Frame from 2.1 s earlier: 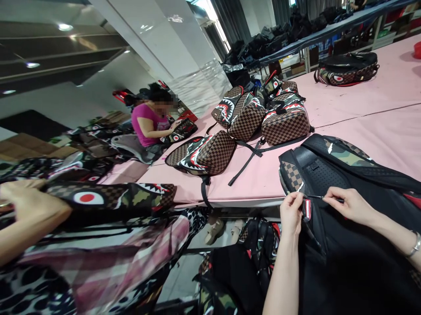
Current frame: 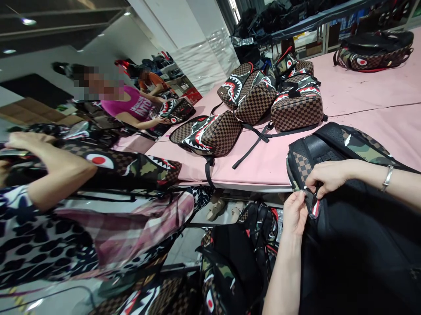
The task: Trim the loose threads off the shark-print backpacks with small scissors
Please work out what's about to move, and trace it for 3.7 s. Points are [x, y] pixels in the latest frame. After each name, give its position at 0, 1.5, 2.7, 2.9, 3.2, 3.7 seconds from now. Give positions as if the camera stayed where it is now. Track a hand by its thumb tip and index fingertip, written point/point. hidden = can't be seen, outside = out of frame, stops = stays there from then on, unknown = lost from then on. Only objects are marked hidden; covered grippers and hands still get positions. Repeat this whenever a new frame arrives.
small thread scissors: [314, 188] [326, 189] [324, 202] [323, 203] [326, 208] [331, 224]
left hand: [305, 193]/[305, 194] [320, 224]/[311, 203] [322, 223]/[304, 199] [316, 220]/[301, 201] [303, 216]/[304, 218] [302, 215]/[304, 217]
right hand: [320, 198]/[318, 194] [330, 191]/[324, 186] [325, 201]/[321, 202] [328, 201]/[323, 199] [332, 209]/[326, 203] [335, 228]/[330, 220]

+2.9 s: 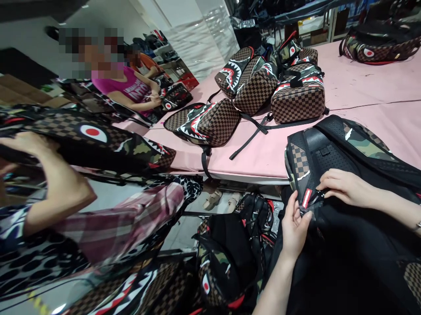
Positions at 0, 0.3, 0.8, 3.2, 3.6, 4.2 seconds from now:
black-backed checkered and camo backpack: [345, 178] [346, 177] [349, 181] hidden [359, 185] [329, 171]
small thread scissors: [320, 196] [322, 201] [327, 217] hidden outside [366, 224]
left hand: [312, 213]/[298, 194] [299, 209]/[300, 210] [299, 207]/[300, 209] unknown
right hand: [325, 195]/[320, 192] [328, 202]/[323, 197] [331, 221]/[326, 213] unknown

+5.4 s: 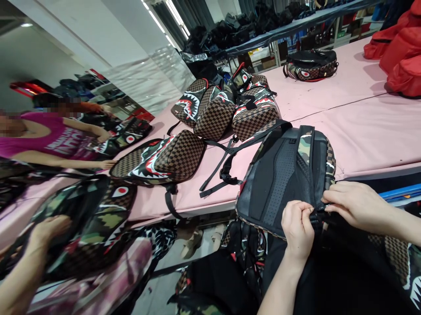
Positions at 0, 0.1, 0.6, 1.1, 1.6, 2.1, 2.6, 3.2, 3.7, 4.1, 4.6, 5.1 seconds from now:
small thread scissors: [326, 208] [327, 208] [320, 207] [348, 212] [340, 215] [339, 211] [340, 204] [325, 198] [320, 198] [327, 197] [320, 199] [334, 214]
left hand: [305, 209]/[311, 212] [304, 208]/[308, 211] [305, 207]/[309, 212] [304, 211]/[300, 201] [339, 207]/[315, 204] [317, 204]/[311, 202] [301, 197]/[304, 192] [304, 196]/[305, 194] [305, 195]/[304, 194] [305, 195]/[303, 194] [306, 196]/[305, 194] [296, 193]/[291, 188]
right hand: [327, 205]/[331, 207] [328, 205]/[331, 207] [321, 206]/[323, 206] [339, 221]/[332, 200] [330, 222]/[333, 206] [333, 212]/[330, 206] [334, 206]/[331, 196] [326, 199]/[324, 196] [321, 202]/[318, 198] [329, 200]/[326, 197] [324, 201]/[322, 200] [327, 215]/[324, 204]

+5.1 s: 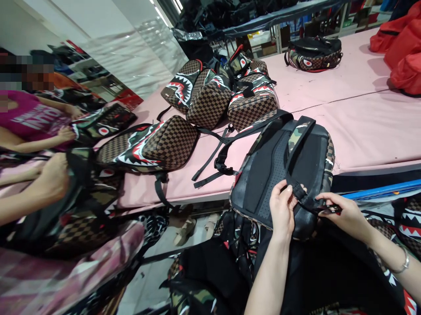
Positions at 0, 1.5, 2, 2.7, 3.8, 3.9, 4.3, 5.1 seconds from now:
small thread scissors: [328, 209] [300, 202] [315, 184] [304, 193] [325, 205] [324, 205] [329, 204] [330, 207]
left hand: [292, 186]/[287, 182] [291, 195]/[288, 186] [303, 200]/[306, 202] [311, 211]/[310, 208] stops
right hand: [321, 209]/[319, 198] [302, 199]/[297, 202] [302, 189]/[312, 200] [293, 193]/[307, 203] [333, 208]/[327, 202] [330, 208]/[324, 202] [331, 203]/[327, 203] [326, 208]/[321, 206]

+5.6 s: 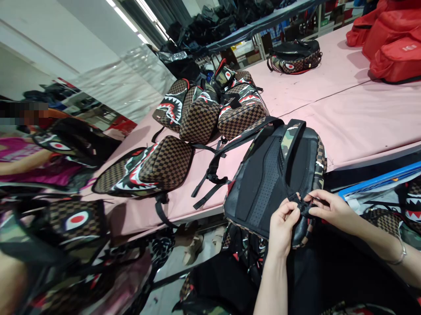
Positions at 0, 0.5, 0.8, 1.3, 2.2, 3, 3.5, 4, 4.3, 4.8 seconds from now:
black-backed checkered and camo backpack: [276, 180] [276, 181] [275, 181] [274, 181] [268, 185] [259, 192] [259, 193] [260, 196] [255, 197] [256, 196]
small thread scissors: [316, 203] [317, 203] [318, 205] [309, 208] [317, 199] [305, 225] [274, 258] [288, 231] [293, 228] [290, 226]
left hand: [299, 210]/[302, 211] [302, 209]/[306, 214] [291, 204]/[294, 200] [292, 205]/[296, 197] [264, 207]/[267, 208] [222, 249]/[217, 239] [285, 288]/[275, 261] outside [228, 269]/[252, 274] [282, 257]/[289, 274]
right hand: [309, 208]/[306, 202] [308, 204]/[313, 211] [314, 207]/[312, 195] [313, 211]/[307, 205] [315, 200]/[311, 198] [295, 227]/[293, 228] [261, 274]/[271, 280] [277, 239]/[285, 241] [284, 239]/[282, 231] [281, 233]/[287, 239]

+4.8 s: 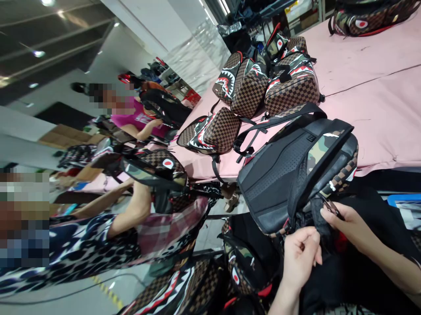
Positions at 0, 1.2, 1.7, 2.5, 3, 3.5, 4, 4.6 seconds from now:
black-backed checkered and camo backpack: [299, 171] [298, 172] [298, 172] [297, 177] [297, 175] [297, 173] [299, 176] [288, 174]
small thread scissors: [332, 208] [321, 215] [320, 219] [350, 226] [342, 202] [331, 221] [373, 170] [374, 145]
left hand: [320, 233]/[322, 250] [310, 229]/[313, 232] [311, 230]/[313, 236] [340, 247]/[343, 260] [324, 226]/[328, 223] [321, 224]/[326, 222] [343, 235]/[358, 253] [362, 144]/[360, 145]
right hand: [322, 212]/[324, 219] [330, 217]/[325, 215] [332, 220]/[325, 218] [333, 241]/[337, 237] [338, 207]/[333, 199] [335, 222]/[331, 221] [373, 171]/[366, 166] [367, 144]/[364, 152]

